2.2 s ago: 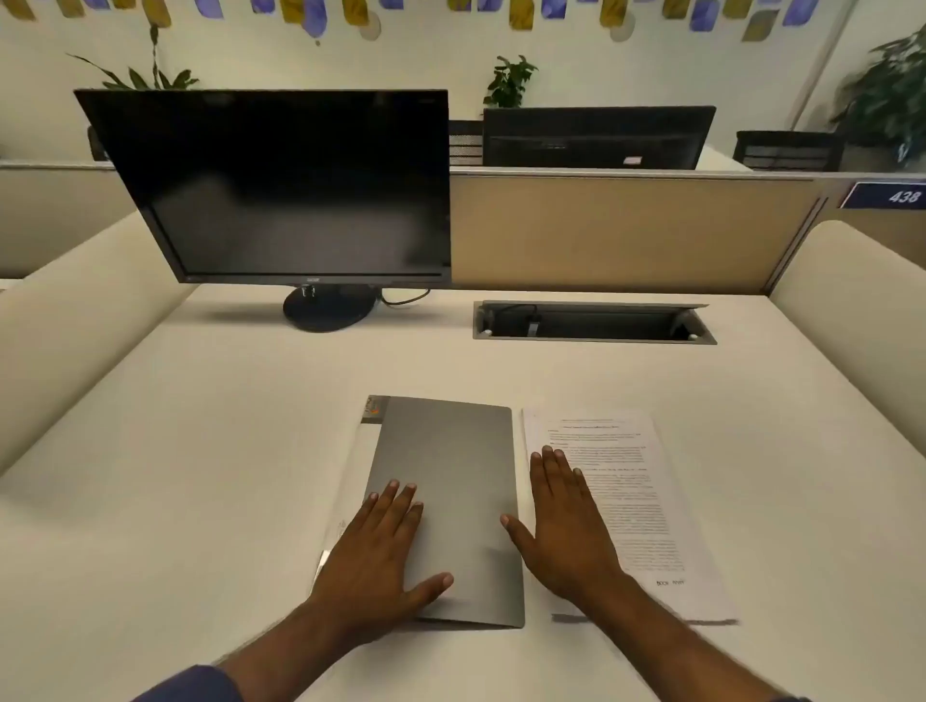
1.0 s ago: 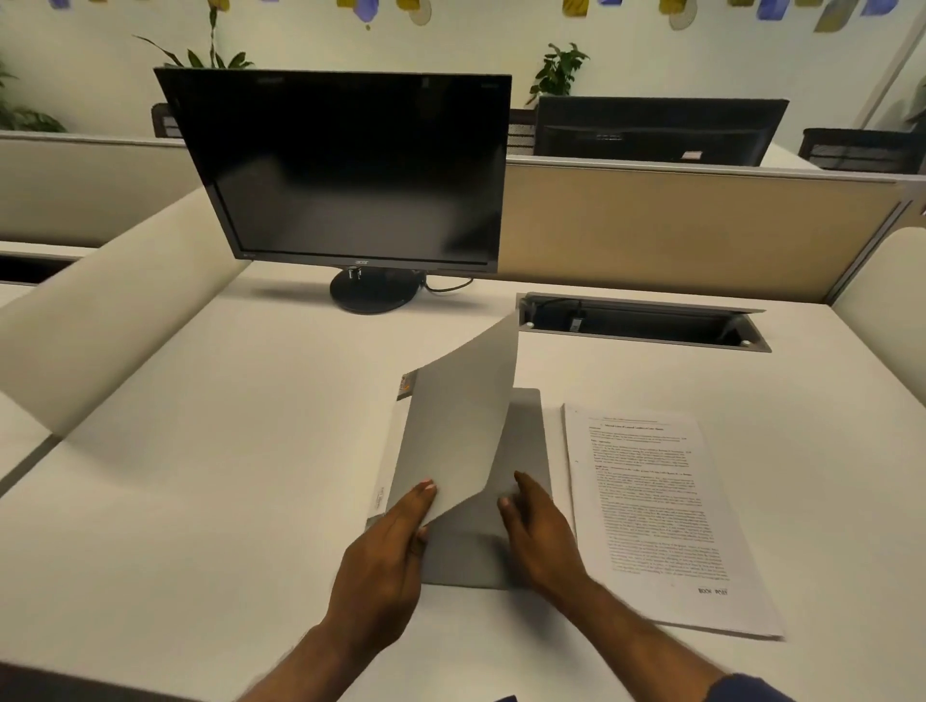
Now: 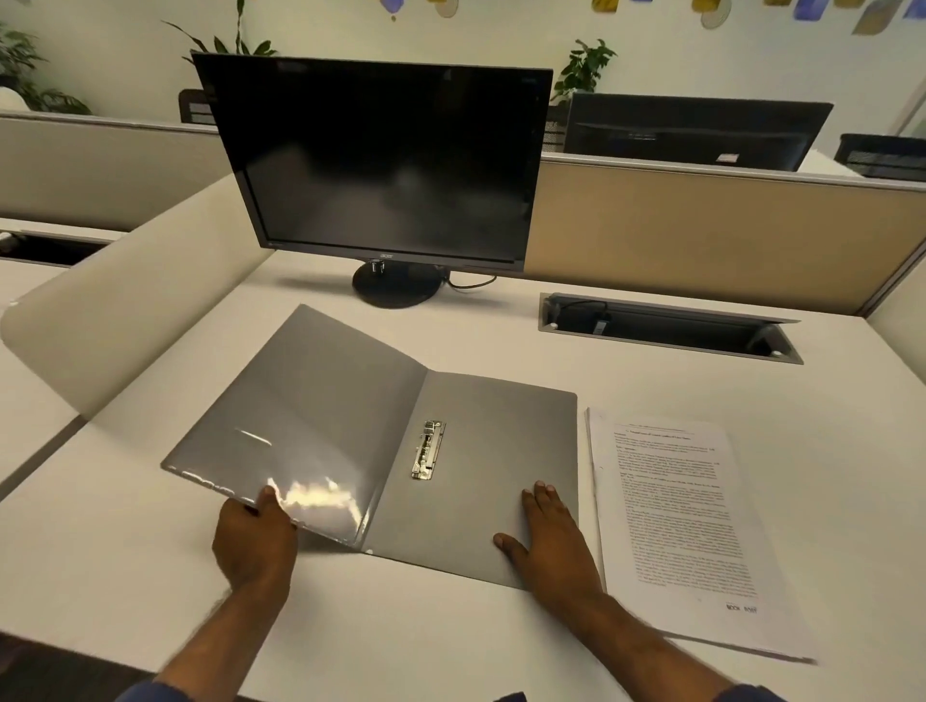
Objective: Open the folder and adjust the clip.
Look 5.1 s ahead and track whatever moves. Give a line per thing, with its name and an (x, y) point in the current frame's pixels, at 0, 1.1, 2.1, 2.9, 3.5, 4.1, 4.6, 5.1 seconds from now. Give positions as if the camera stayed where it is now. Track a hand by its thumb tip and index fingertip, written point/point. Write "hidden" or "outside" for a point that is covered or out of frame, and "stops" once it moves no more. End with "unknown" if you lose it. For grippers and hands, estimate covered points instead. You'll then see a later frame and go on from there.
left hand: (265, 486)/(263, 508) (427, 489)/(392, 434) (431, 513)/(390, 451) stops
right hand: (499, 524)/(530, 478) (499, 526)/(528, 479) (422, 472)/(460, 445) (408, 476)/(462, 436) (399, 455)/(412, 453) (423, 404)/(423, 409) (429, 406)/(430, 404) (456, 421)/(471, 404)

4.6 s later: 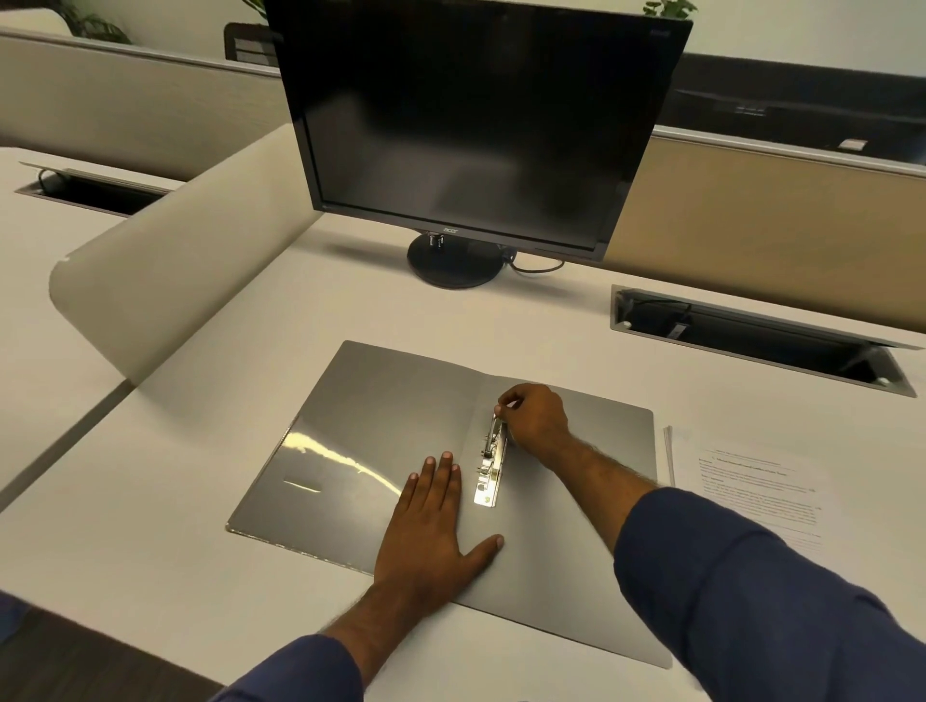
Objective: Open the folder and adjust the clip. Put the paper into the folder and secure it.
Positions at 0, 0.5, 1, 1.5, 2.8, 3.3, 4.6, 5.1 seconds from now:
stack of printed white paper: (767, 518) (767, 518) (767, 518) (767, 518) (772, 567) (774, 571) (780, 568) (772, 553)
left hand: (497, 531)/(453, 456) (496, 533)/(453, 457) (514, 519)/(468, 456) (625, 536)/(600, 485) (735, 591)/(694, 556) (734, 579)/(704, 561) (733, 510)/(748, 533) (752, 500)/(748, 505)
right hand: (494, 408)/(496, 406) (527, 431)/(542, 411) (591, 488)/(621, 447) (684, 525)/(723, 487) (845, 598)/(866, 603) (840, 598)/(860, 600) (843, 598)/(864, 604) (837, 578)/(871, 568)

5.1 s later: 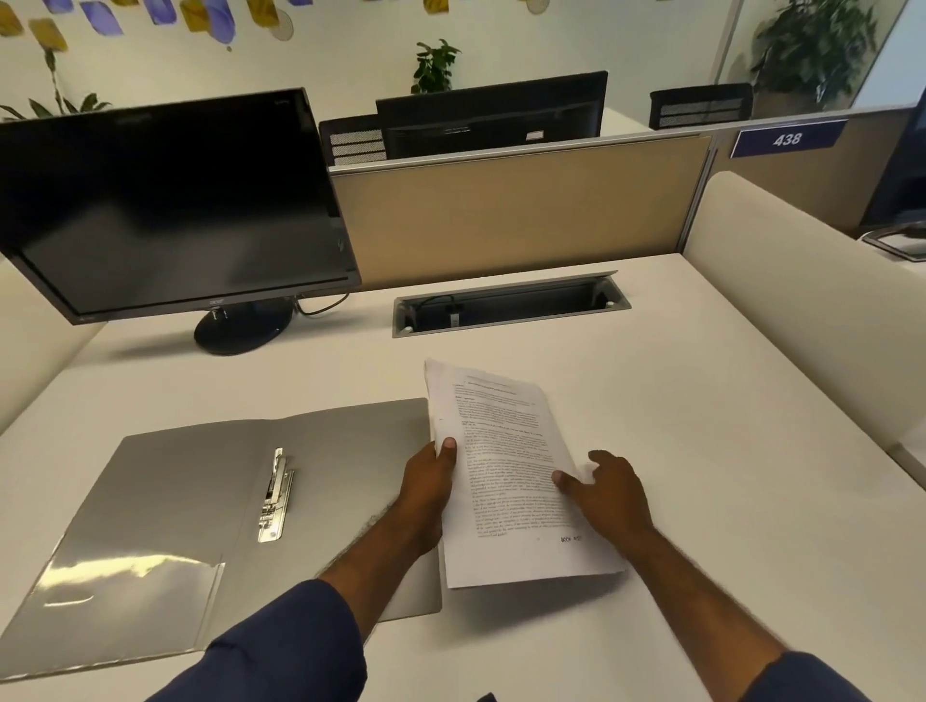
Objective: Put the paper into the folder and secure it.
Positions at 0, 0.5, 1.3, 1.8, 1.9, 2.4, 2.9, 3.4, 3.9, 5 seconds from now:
gray folder with metal clip: (247, 521) (247, 521) (247, 521) (247, 521) (247, 521) (247, 521) (282, 522) (300, 519) stops
stack of printed white paper: (509, 473) (453, 446) (376, 495) (362, 486) (369, 482) (383, 485) (392, 489) (407, 493) stops
left hand: (456, 439)/(471, 444) (400, 409)/(423, 413) (315, 474)/(328, 482) (279, 449)/(303, 481) (266, 446)/(282, 475) (256, 516)/(251, 480) (295, 518)/(283, 479) (315, 514)/(305, 476) (316, 512)/(306, 475) (352, 620)/(332, 527)
right hand: (554, 472)/(591, 453) (500, 434)/(489, 455) (420, 483)/(420, 468) (407, 488)/(402, 465) (409, 487)/(405, 464) (424, 488)/(418, 467) (433, 489)/(428, 469) (447, 494)/(441, 473) (450, 489)/(444, 471) (467, 481)/(477, 489)

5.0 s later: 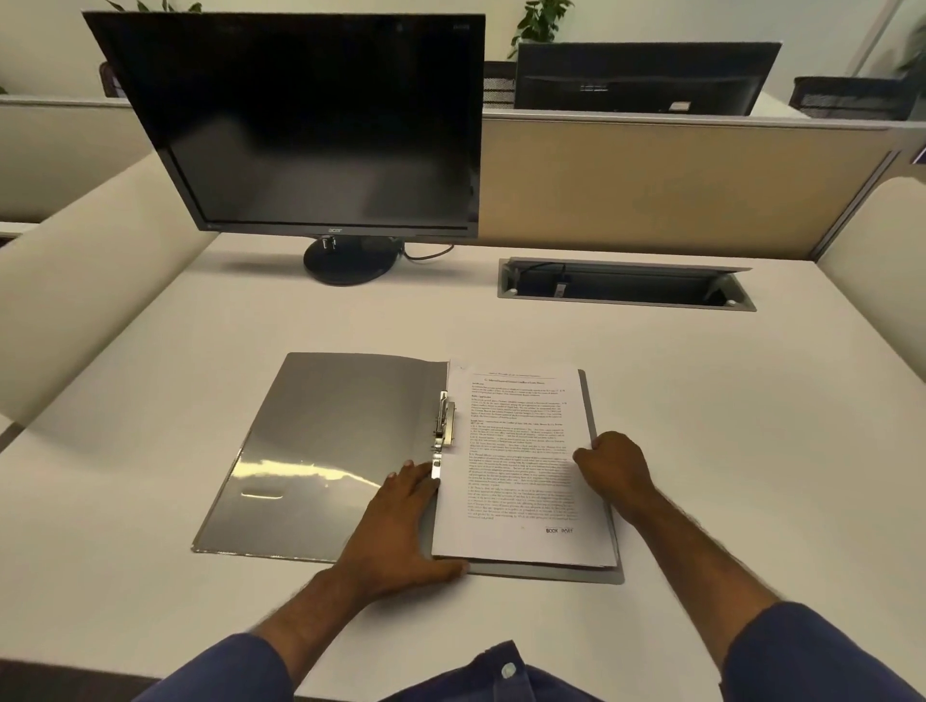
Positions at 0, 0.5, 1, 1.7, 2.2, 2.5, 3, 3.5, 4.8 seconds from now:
left hand: (469, 561)/(446, 469) (473, 559)/(443, 469) (473, 559)/(444, 471) (472, 558)/(441, 490) (474, 560)/(440, 494) (470, 528)/(435, 492) (474, 496)/(441, 495) (473, 514)/(442, 498) (471, 556)/(445, 496)
right hand: (579, 453)/(587, 463) (611, 476)/(607, 480) (607, 482)/(603, 483) (613, 496)/(608, 500) (617, 510)/(614, 511) (585, 481)/(603, 492) (574, 487)/(593, 467) (602, 485)/(615, 502) (485, 372)/(472, 351)

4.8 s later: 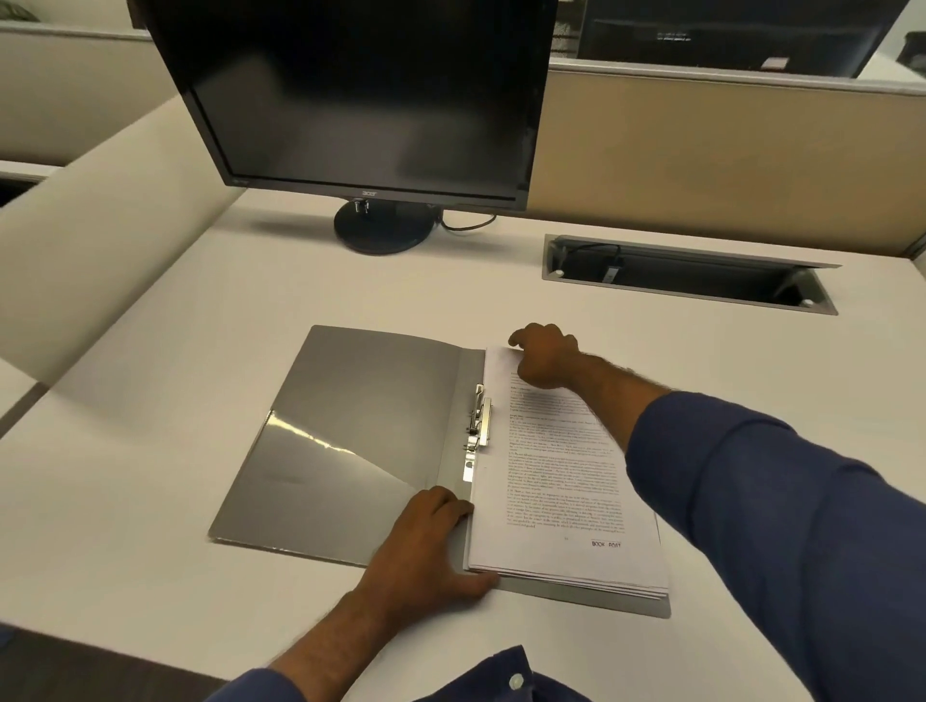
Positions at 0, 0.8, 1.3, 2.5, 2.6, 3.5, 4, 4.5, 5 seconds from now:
left hand: (504, 574)/(477, 501) (499, 572)/(473, 498) (499, 575)/(473, 498) (514, 581)/(471, 477) (528, 586)/(492, 480) (590, 591)/(580, 513) (587, 593)/(568, 513) (529, 569)/(494, 472) (501, 579)/(463, 488)
right hand: (526, 365)/(512, 340) (515, 366)/(506, 351) (512, 370)/(505, 354) (617, 373)/(602, 362) (616, 375)/(601, 364) (607, 380)/(599, 367) (606, 380)/(600, 369) (630, 390)/(642, 360) (667, 487)/(664, 488)

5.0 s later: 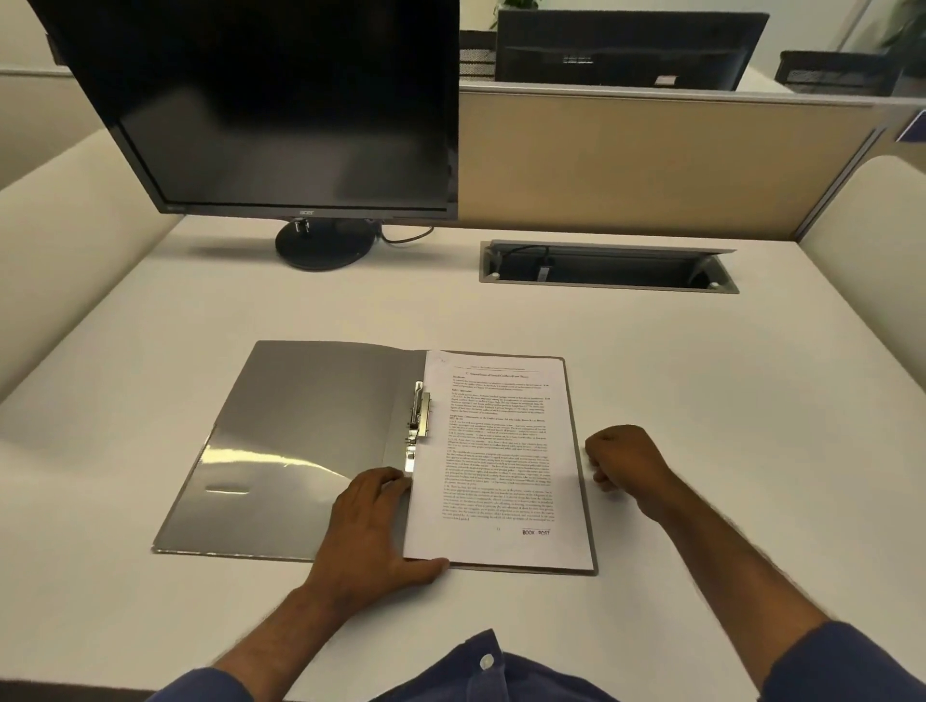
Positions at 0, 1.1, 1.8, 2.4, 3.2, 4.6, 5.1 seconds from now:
left hand: (448, 555)/(412, 478) (448, 558)/(414, 483) (465, 549)/(427, 476) (465, 549)/(424, 476) (423, 395)/(418, 406) (428, 460)/(409, 431) (415, 448)/(402, 434)
right hand: (597, 455)/(594, 456) (572, 454)/(582, 468) (501, 431)/(526, 394) (467, 455)/(495, 395) stops

